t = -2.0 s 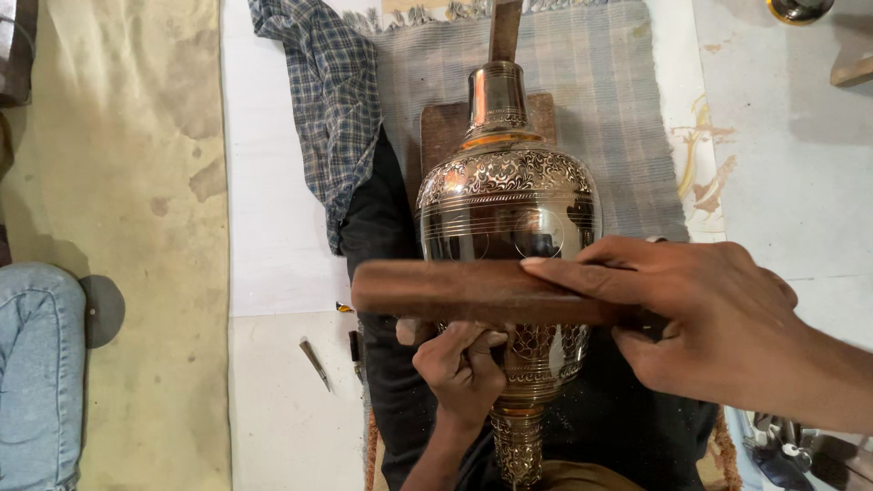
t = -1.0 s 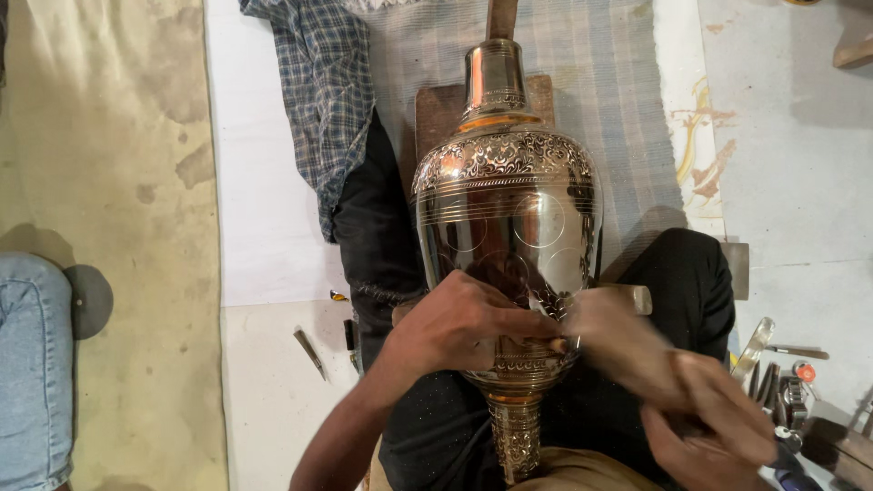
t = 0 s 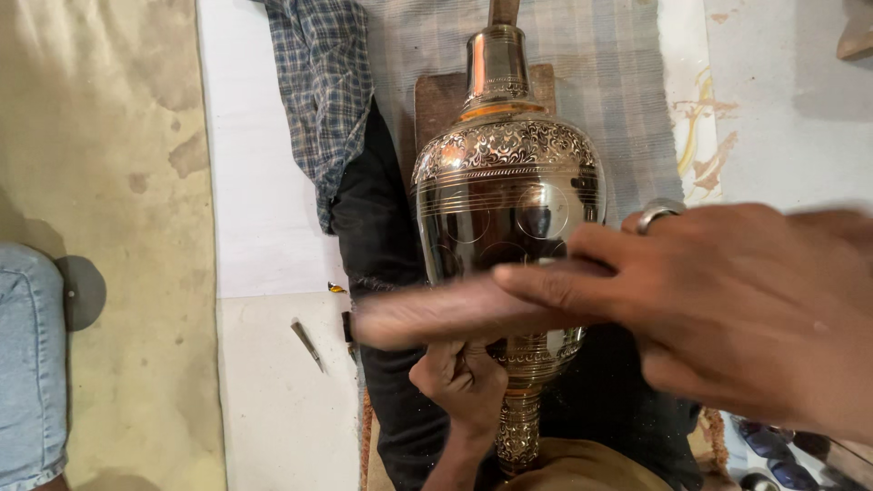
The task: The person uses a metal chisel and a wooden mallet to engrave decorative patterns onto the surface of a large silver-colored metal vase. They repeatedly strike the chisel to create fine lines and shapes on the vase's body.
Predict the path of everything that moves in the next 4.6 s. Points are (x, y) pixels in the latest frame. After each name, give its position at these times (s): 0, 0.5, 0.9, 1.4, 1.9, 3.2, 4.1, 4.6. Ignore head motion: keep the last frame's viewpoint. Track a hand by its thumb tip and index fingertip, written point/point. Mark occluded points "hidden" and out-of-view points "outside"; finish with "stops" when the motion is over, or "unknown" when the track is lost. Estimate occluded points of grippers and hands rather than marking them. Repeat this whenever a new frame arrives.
wooden mallet: (580, 291) (591, 300) (574, 305) (680, 378) (600, 308) (589, 311) (611, 347) (576, 326)
left hand: (472, 326)/(479, 317) (475, 322)/(485, 318) (476, 323)/(501, 316) (495, 338)/(535, 331) (482, 328)/(500, 324) (484, 329)/(509, 323) (480, 337)/(503, 334) (480, 344)/(486, 329)
right hand: (655, 322)/(524, 264) (635, 335)/(527, 269) (633, 348)/(582, 260) (653, 390)/(673, 339) (674, 349)/(594, 273) (642, 353)/(555, 281) (674, 383)/(626, 312) (617, 360)/(512, 303)

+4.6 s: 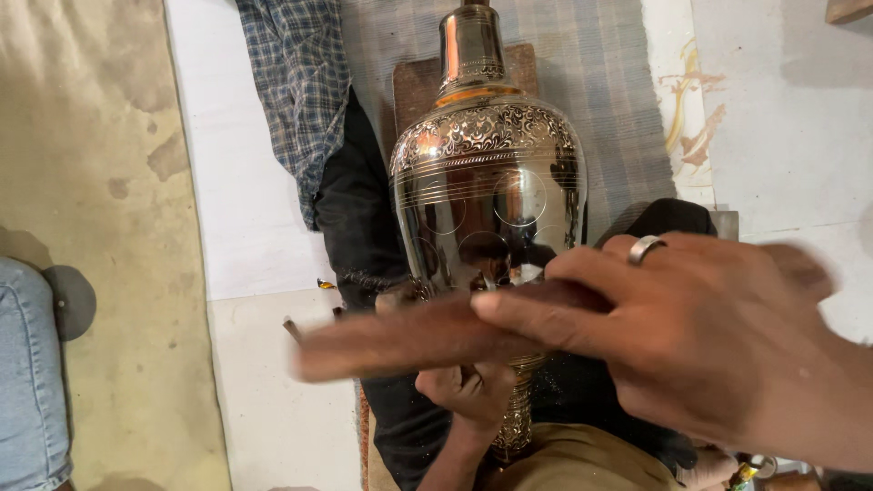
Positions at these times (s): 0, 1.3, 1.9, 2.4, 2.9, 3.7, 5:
wooden mallet: (559, 314) (612, 329) (635, 324) (653, 292) (639, 288) (619, 335) (616, 352)
metal chisel: hidden hidden (509, 302) (542, 306) (555, 311) (574, 318) (578, 315)
left hand: (470, 334)/(475, 319) (505, 334)/(494, 322) (525, 314)/(519, 290) (522, 313)/(549, 282) (533, 308)/(558, 293) (537, 311)/(600, 314) (537, 295)/(602, 302)
right hand: (603, 346)/(492, 295) (642, 362)/(538, 323) (606, 380)/(632, 322) (666, 336)/(694, 272) (689, 341)/(681, 261) (618, 378)/(648, 331) (609, 385)/(642, 350)

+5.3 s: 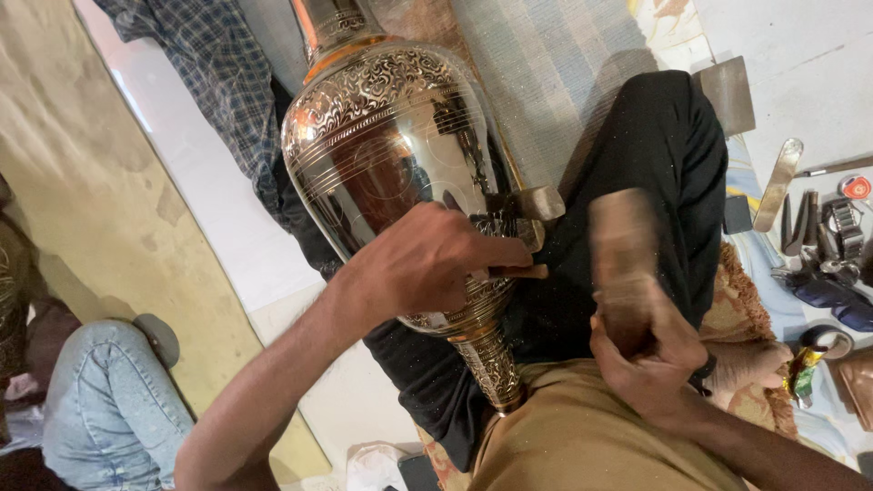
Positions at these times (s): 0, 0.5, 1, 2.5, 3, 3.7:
wooden mallet: (625, 280) (568, 279) (619, 258) (560, 339) (611, 293) (637, 274)
metal chisel: (513, 271) (440, 271) (355, 270) (299, 133) (299, 146) (299, 166)
large engraved metal vase: (398, 169) (398, 169) (398, 169) (429, 195) (478, 168) (437, 177)
left hand: (466, 262)/(528, 252) (444, 293)/(499, 255) (379, 281)/(353, 259) (301, 126)/(320, 127) (362, 101)/(378, 79) (310, 174)/(325, 159)
right hand: (601, 318)/(642, 274) (621, 331)/(610, 270) (597, 328)/(616, 253) (546, 347)/(526, 337) (583, 316)/(577, 269) (638, 317)/(607, 310)

